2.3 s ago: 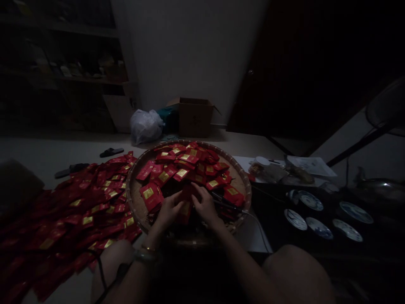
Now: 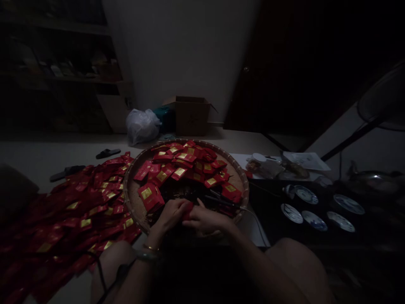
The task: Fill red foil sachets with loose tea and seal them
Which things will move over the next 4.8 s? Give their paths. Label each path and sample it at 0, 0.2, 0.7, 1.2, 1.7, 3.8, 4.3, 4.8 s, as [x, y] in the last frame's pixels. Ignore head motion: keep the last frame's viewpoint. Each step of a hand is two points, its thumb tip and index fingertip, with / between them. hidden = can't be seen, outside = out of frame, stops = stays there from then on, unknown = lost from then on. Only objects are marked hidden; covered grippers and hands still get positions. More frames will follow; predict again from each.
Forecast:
red foil sachet with gold label: [187, 212] [187, 211] [182, 206] [180, 205] [178, 206] hidden [179, 197] [186, 197]
black handheld heat sealer: [221, 201] [221, 201] [223, 192] [227, 193] stops
left hand: [188, 200]/[189, 211] [187, 201]/[191, 208] [180, 193]/[181, 207] [174, 191]/[175, 204] [173, 190]/[173, 203] unknown
right hand: [183, 223]/[185, 230] [184, 223]/[182, 226] [203, 195]/[199, 199] unknown

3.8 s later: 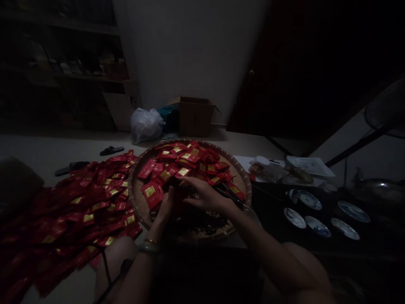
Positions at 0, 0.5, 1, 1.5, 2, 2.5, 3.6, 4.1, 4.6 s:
right hand: [184, 201]/[176, 179] [186, 192]/[187, 191] [191, 185]/[196, 187] [192, 193]/[195, 189] [195, 202]/[189, 195] [185, 204]/[184, 195] [185, 194]/[184, 194] [191, 194]/[185, 178] [187, 189]/[188, 189]

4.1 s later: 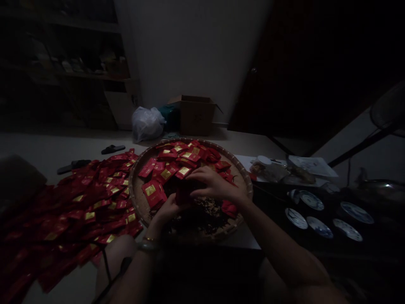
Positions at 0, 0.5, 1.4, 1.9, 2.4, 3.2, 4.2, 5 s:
red foil sachet with gold label: [184, 193] [186, 193] [197, 192] [186, 209] [183, 207] [185, 195] [185, 204] [182, 213]
black handheld heat sealer: [232, 194] [232, 194] [232, 194] [232, 194] [232, 194] [229, 190] [201, 197] [200, 198]
left hand: [193, 205]/[193, 197] [193, 204]/[192, 196] [192, 210]/[193, 189] [193, 201]/[192, 196] [188, 193]/[188, 197] [194, 205]/[189, 199] [195, 212]/[194, 204] [186, 194]/[188, 191]
right hand: [191, 193]/[185, 177] [187, 188]/[188, 188] [202, 166]/[207, 179] [181, 188]/[191, 196] [185, 192]/[186, 192] [226, 194]/[229, 186] [193, 201]/[191, 192] [193, 201]/[191, 196]

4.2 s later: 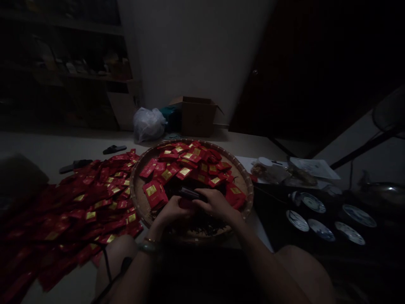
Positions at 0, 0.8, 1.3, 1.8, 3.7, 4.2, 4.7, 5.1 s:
red foil sachet with gold label: [185, 205] [182, 214] [183, 214] [184, 217] hidden hidden hidden hidden
red foil sachet with gold label: [154, 193] [154, 193] [154, 193] [154, 193] [156, 190] [156, 190] [156, 190] [170, 188]
black handheld heat sealer: [202, 198] [201, 199] [198, 198] [199, 199] [226, 202] stops
left hand: [196, 213]/[195, 205] [187, 195]/[189, 192] [181, 186]/[190, 191] [192, 203]/[191, 190] [162, 200]/[158, 200] unknown
right hand: [194, 202]/[192, 193] [193, 202]/[192, 197] [191, 200]/[192, 198] [191, 201]/[191, 199] [193, 201]/[191, 202] [191, 205]/[189, 205] [190, 206]/[189, 205] [179, 203]/[173, 193]

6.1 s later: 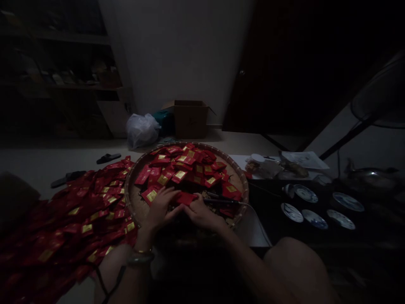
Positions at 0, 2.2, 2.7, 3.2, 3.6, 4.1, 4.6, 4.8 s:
red foil sachet with gold label: [185, 199] [174, 205] [176, 204] [179, 206] [180, 203] [180, 205] stops
left hand: [180, 205]/[182, 194] [169, 194]/[172, 188] [174, 197]/[177, 188] [175, 201]/[182, 194] [181, 201]/[182, 195] [179, 200]/[182, 201] [181, 203]/[184, 204] [182, 203]/[186, 204]
right hand: [180, 208]/[176, 210] [190, 232]/[181, 199] [190, 224]/[183, 217] [193, 205]/[192, 200] [192, 195]/[190, 186] [194, 189]/[190, 183] [187, 197]/[179, 188] [189, 199]/[182, 196]

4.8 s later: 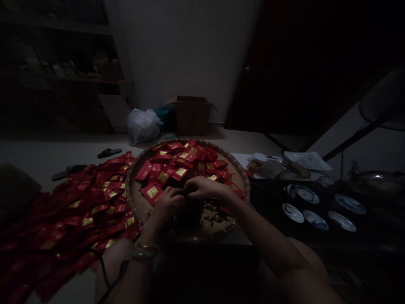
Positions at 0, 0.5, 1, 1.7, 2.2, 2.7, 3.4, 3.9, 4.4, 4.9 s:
red foil sachet with gold label: [183, 203] [185, 203] [185, 206] [184, 213] [184, 204] [186, 203] [183, 200] [184, 206] stops
left hand: [183, 200]/[186, 201] [184, 201]/[186, 199] [184, 204]/[185, 207] [187, 207]/[183, 209] [187, 208]/[187, 197] [194, 215]/[194, 204] [192, 209]/[189, 204] [182, 204]/[188, 201] [186, 208]/[188, 209] [184, 207]/[186, 209]
right hand: [190, 196]/[183, 193] [190, 200]/[185, 193] [192, 203]/[186, 193] [193, 220]/[191, 217] [191, 209]/[191, 213] [193, 206]/[186, 203] [192, 202]/[188, 202] [191, 208]/[187, 206] [194, 211]/[190, 210] [195, 214]/[190, 203]

